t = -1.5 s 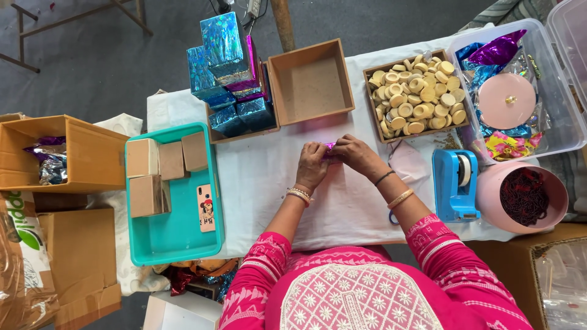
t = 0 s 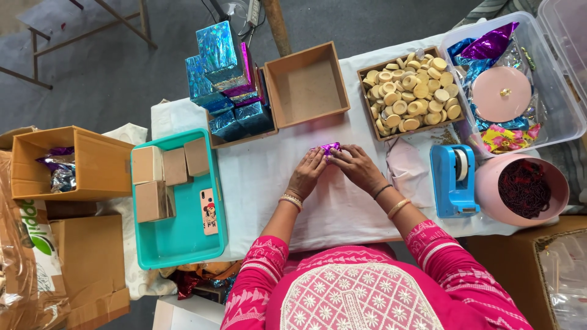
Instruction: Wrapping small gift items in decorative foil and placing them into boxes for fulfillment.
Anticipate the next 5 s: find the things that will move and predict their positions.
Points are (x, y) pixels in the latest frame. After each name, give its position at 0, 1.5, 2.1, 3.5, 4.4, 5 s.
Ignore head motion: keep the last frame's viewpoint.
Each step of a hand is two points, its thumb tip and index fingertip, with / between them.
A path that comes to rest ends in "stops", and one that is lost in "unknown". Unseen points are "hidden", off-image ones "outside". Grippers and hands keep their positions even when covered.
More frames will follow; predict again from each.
piece of clear tape: hidden (467, 201) (458, 219) (331, 153) hidden hidden
right hand: (341, 165)/(330, 157) (473, 201)/(472, 201) (463, 218)/(467, 216) (328, 158)/(334, 153) (328, 161)/(328, 156) (332, 162)/(334, 149)

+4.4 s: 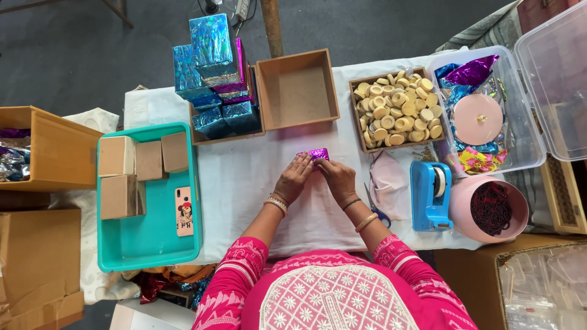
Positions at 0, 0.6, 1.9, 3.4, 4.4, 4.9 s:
purple foil-wrapped box: (314, 156) (312, 158) (265, 175) (178, 71) (175, 64) (175, 64)
small hinged wooden box: (118, 196) (118, 196) (118, 196) (118, 196) (124, 197) (133, 218)
left hand: (306, 170)/(311, 161) (304, 171)/(309, 162) (258, 186)/(251, 175) (175, 80)/(177, 83) (149, 203)/(111, 207) (160, 223)/(123, 231)
right hand: (317, 166)/(318, 162) (320, 168)/(324, 155) (323, 187)/(325, 179) (333, 189)/(334, 181) stops

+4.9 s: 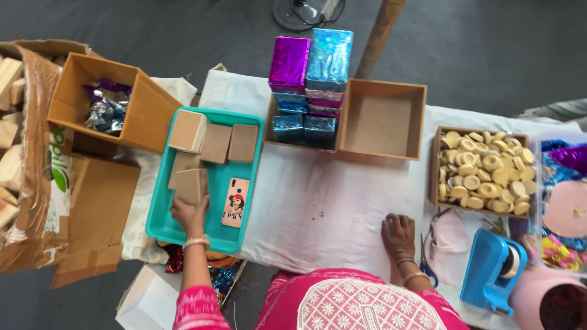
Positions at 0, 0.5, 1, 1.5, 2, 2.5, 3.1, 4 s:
small hinged wooden box: (191, 186) (309, 206) (393, 219) (378, 220) (359, 223) (389, 219) (394, 226) (387, 218)
pale pink cloth: (449, 246) (449, 246) (446, 237) (381, 204) (373, 207) (389, 234) (394, 255) (384, 222)
left hand: (209, 197)/(175, 193) (300, 223)/(276, 195) (367, 231)/(369, 194) (365, 231)/(370, 196) (346, 237)/(345, 202) (370, 231)/(364, 212) (364, 226)/(370, 222) (366, 228)/(365, 212)
right hand: (385, 222)/(388, 216) (388, 219)/(392, 214) (448, 245)/(451, 237) (369, 210)/(373, 196) (352, 217)/(352, 209) (386, 219)/(398, 197) (407, 234)/(393, 210) (376, 232)/(375, 220)

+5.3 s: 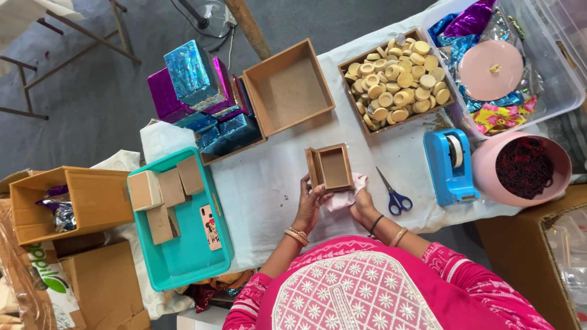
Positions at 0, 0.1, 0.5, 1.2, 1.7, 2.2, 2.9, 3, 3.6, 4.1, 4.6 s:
small hinged wooden box: (330, 169) (328, 167) (329, 161) (323, 157) stops
pale pink cloth: (345, 194) (342, 196) (396, 164) (400, 157) stops
yellow and pink floral pouch: (503, 116) (503, 116) (503, 116) (503, 116) (482, 114) (516, 102) (376, 169) (366, 180) (343, 165) (337, 169) (338, 177)
left hand: (321, 186)/(314, 174) (318, 184)/(310, 170) (311, 165)/(311, 155) (304, 192)/(294, 183) (308, 203)/(306, 197) (317, 197)/(318, 193) (377, 185)/(371, 158) (371, 184)/(369, 160) (338, 170)/(332, 156) (331, 181)/(321, 162) (337, 189)/(327, 171)
right hand: (358, 175)/(345, 172) (355, 180)/(343, 179) (395, 167)/(400, 164) (421, 162)/(420, 152) (477, 116)/(484, 107) (546, 76)/(551, 78) (372, 158)/(373, 146) (362, 159)/(361, 151) (354, 177)/(352, 168) (374, 167)/(372, 167) (364, 172)/(357, 169)

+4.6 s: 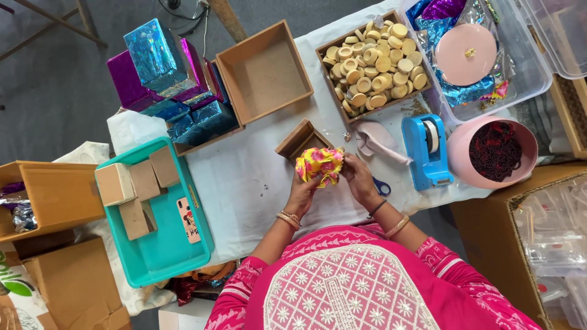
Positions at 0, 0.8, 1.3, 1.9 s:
yellow and pink floral pouch: (319, 165) (311, 168) (309, 178) (314, 180)
small metal trinket: (348, 137) (348, 137) (347, 138) (329, 135)
left hand: (319, 177)/(309, 159) (321, 178)/(314, 167) (307, 189)/(306, 183) (313, 195)/(314, 190)
right hand: (345, 159)/(338, 157) (327, 180)/(323, 170) (349, 140)/(353, 140) (328, 134)/(328, 132)

